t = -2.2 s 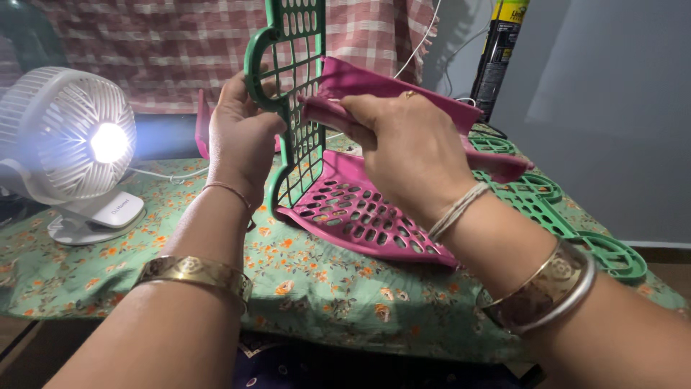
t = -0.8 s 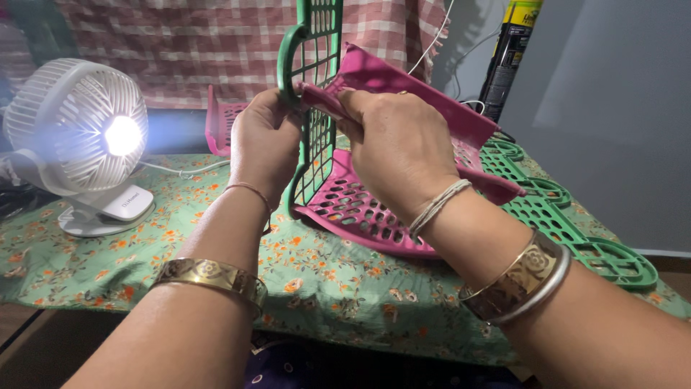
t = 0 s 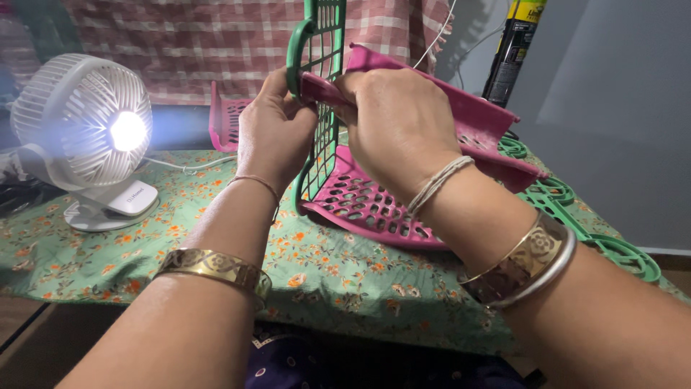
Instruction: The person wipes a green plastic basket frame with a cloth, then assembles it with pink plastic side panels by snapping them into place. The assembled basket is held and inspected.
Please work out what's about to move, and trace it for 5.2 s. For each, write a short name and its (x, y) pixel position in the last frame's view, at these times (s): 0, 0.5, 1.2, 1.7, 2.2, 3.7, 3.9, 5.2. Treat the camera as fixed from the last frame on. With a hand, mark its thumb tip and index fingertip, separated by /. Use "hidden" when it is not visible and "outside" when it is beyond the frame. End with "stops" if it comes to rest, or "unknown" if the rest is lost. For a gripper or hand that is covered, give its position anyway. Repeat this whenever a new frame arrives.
green plastic lattice side frame: (322, 92) (321, 90) (315, 80) (315, 63) (312, 63) (320, 69) stops
pink perforated plastic panel: (370, 205) (370, 205) (370, 205) (370, 205) (370, 205) (370, 205) (370, 205) (391, 186)
pink perforated plastic panel: (432, 119) (433, 115) (427, 110) (403, 151) (394, 148) (398, 116) (403, 117) (404, 124)
left hand: (311, 105)/(308, 76) (304, 90)/(313, 84) (309, 66)/(297, 77) (311, 68)/(299, 80) (306, 68)/(294, 79) outside/(307, 25) outside/(327, 22) (291, 16)/(316, 24)
right hand: (350, 107)/(345, 103) (346, 104)/(345, 103) (343, 110)/(336, 95) (326, 162)/(329, 104) (404, 112)/(426, 84) (407, 58)/(379, 31) (403, 59)/(373, 35) (400, 61)/(376, 47)

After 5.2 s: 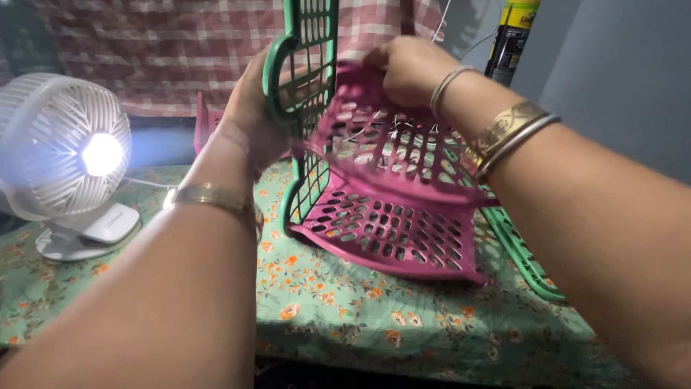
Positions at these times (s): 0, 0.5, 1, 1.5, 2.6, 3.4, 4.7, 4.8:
green plastic lattice side frame: (309, 92) (302, 90) (295, 70) (299, 69) (298, 84) (301, 93) stops
pink perforated plastic panel: (387, 227) (374, 226) (372, 259) (391, 266) stops
pink perforated plastic panel: (397, 140) (391, 139) (385, 179) (401, 185) (442, 125) (422, 120) stops
left hand: (272, 34)/(300, 40) (250, 57)/(287, 77) (292, 97)/(237, 113) (284, 110)/(272, 118) (270, 121)/(263, 95) (276, 121)/(278, 109) (272, 129)/(279, 111) (273, 128)/(281, 109)
right hand: (390, 76)/(364, 61) (374, 75)/(360, 60) (379, 109)/(381, 99) (356, 132)/(377, 115) (361, 186)/(356, 115) (393, 176)/(345, 127) (345, 189)/(343, 110) (351, 187)/(342, 108)

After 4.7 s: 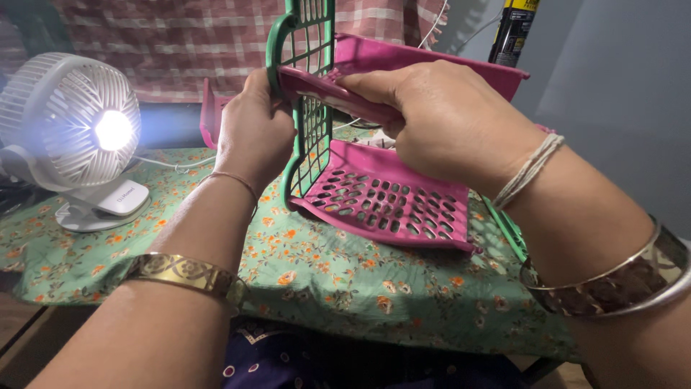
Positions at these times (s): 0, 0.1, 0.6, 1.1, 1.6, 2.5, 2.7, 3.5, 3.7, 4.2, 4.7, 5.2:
pink perforated plastic panel: (383, 199) (383, 199) (388, 197) (390, 186) (396, 197) (391, 197) stops
pink perforated plastic panel: (416, 89) (416, 89) (408, 82) (428, 70) (424, 92) (429, 86) (430, 84) (427, 72) (428, 78) (425, 82) (427, 95) (422, 91)
left hand: (278, 101)/(285, 83) (279, 100)/(287, 82) (322, 99)/(302, 48) (322, 80)/(319, 61) (312, 105)/(312, 87) (315, 106)/(320, 88) (321, 101)/(322, 88) (316, 97)/(307, 86) (315, 99)/(306, 88) (312, 98)/(301, 86) (312, 104)/(309, 82) (312, 84)/(308, 66)
right hand: (346, 153)/(346, 79) (352, 151)/(345, 77) (398, 114)/(369, 83) (388, 83)/(381, 59) (381, 126)/(368, 87) (374, 108)/(358, 83) (377, 110)/(357, 88) (376, 103)/(350, 84) (382, 111)/(348, 84) (376, 123)/(347, 85) (367, 115)/(345, 72) (344, 95)/(333, 81)

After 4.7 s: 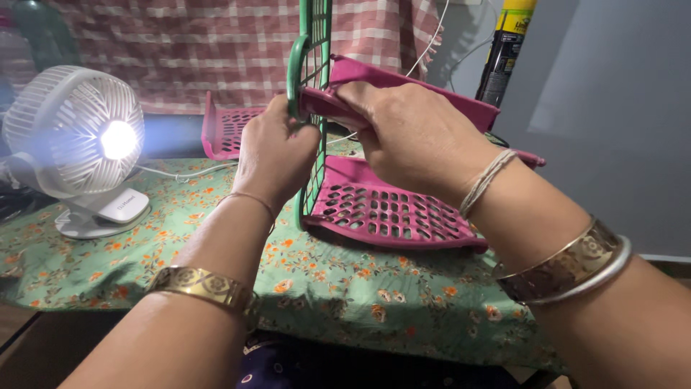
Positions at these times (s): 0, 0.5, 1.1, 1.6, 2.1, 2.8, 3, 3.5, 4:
green plastic lattice side frame: (313, 84) (309, 93) (306, 100) (305, 101) (309, 96) (309, 88) (306, 80) (297, 44) (271, 23)
pink perforated plastic panel: (416, 113) (411, 110) (413, 100) (414, 102) (419, 107) (394, 106) (387, 105) (394, 122) (401, 174)
left hand: (309, 121)/(306, 100) (309, 103)/(305, 86) (316, 113)/(313, 80) (319, 113)/(314, 95) (313, 110)/(314, 89) (309, 8)/(314, 17) (310, 8)/(330, 25) (304, 68)/(313, 46) (300, 81)/(310, 30)
right hand: (361, 131)/(340, 92) (339, 113)/(329, 100) (354, 110)/(341, 99) (352, 110)/(346, 102) (340, 109)/(343, 103) (353, 71)/(342, 61) (350, 67)/(338, 57) (351, 47)/(343, 38) (398, 48)/(368, 23)

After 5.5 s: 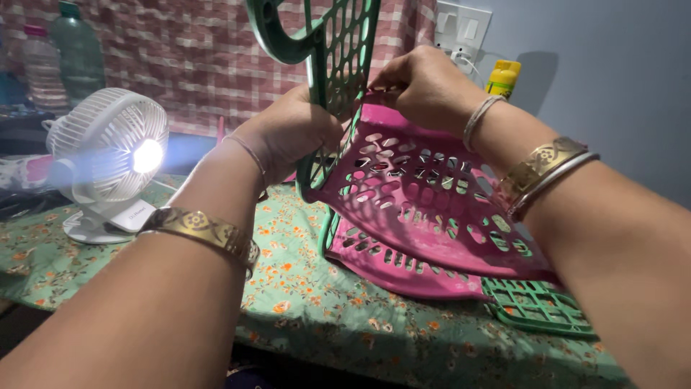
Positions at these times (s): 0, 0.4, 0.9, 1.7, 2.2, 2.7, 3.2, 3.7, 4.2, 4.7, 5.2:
green plastic lattice side frame: (335, 97) (360, 93) (359, 102) (328, 133) (336, 118) (352, 98) (406, 52) (406, 52) (375, 87) (369, 93) (352, 81)
pink perforated plastic panel: (399, 265) (408, 245) (394, 216) (373, 211) (379, 213) (397, 248) (483, 301) (483, 301) (483, 301) (428, 273) (423, 209)
pink perforated plastic panel: (426, 194) (424, 175) (430, 133) (410, 141) (420, 139) (437, 145) (418, 109) (418, 109) (418, 109) (403, 127) (448, 110)
pink perforated plastic panel: (222, 132) (222, 132) (222, 132) (257, 158) (254, 165) (222, 167) (233, 196) (407, 234) (508, 245) (533, 236) (508, 247)
left hand: (340, 139)/(361, 112) (369, 114)/(371, 94) (356, 107)/(357, 123) (238, 171)/(229, 161) (201, 168)/(211, 169) (168, 133)/(166, 123) (136, 96)/(138, 86) (311, 119)/(322, 110) (353, 105)/(304, 83) (344, 124)/(342, 124) (329, 142)/(317, 148)
right hand: (389, 96)/(373, 89) (375, 102)/(380, 82) (397, 153)/(387, 141) (375, 141)/(373, 135) (369, 157)/(374, 132) (372, 182)/(373, 129) (364, 186)/(364, 128) (433, 147)/(417, 120) (507, 156)/(489, 135) (546, 166)/(505, 126) (528, 171)/(492, 137)

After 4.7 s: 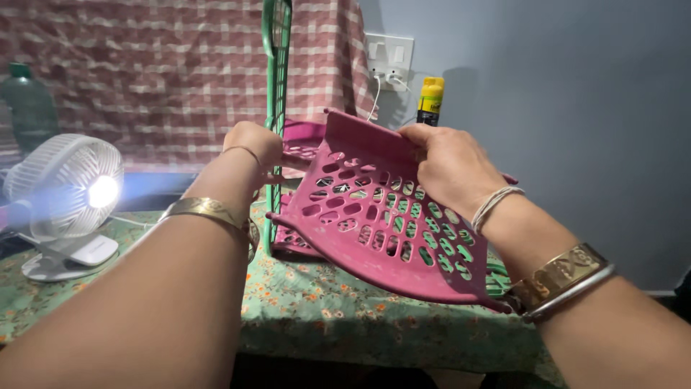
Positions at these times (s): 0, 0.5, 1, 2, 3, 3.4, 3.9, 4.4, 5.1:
green plastic lattice side frame: (276, 119) (261, 111) (264, 132) (234, 245) (251, 279) (254, 255) (242, 255) (221, 265) (225, 267)
pink perforated plastic panel: (297, 240) (297, 199) (307, 208) (349, 175) (349, 182) (348, 188) (347, 194) (334, 193) (342, 192)
pink perforated plastic panel: (306, 143) (337, 127) (347, 154) (354, 191) (344, 213) (348, 200) (346, 205) (324, 207) (338, 206)
pink perforated plastic panel: (387, 211) (377, 221) (381, 251) (382, 279) (346, 256) (352, 229) (356, 244) (342, 250) (342, 262)
left hand: (278, 144)/(278, 145) (267, 161)/(257, 168) (273, 207)/(258, 185) (236, 169)/(239, 168) (200, 205)/(247, 211) (236, 168)/(265, 182) (174, 226)/(241, 217) (186, 241)/(248, 233) (188, 241)/(254, 242)
right hand: (429, 162)/(397, 134) (418, 168)/(391, 144) (408, 192)/(384, 172) (395, 213)/(363, 196) (362, 217)/(369, 205) (387, 176)/(363, 157) (328, 223)/(353, 186) (300, 205)/(311, 188) (297, 201)/(309, 186)

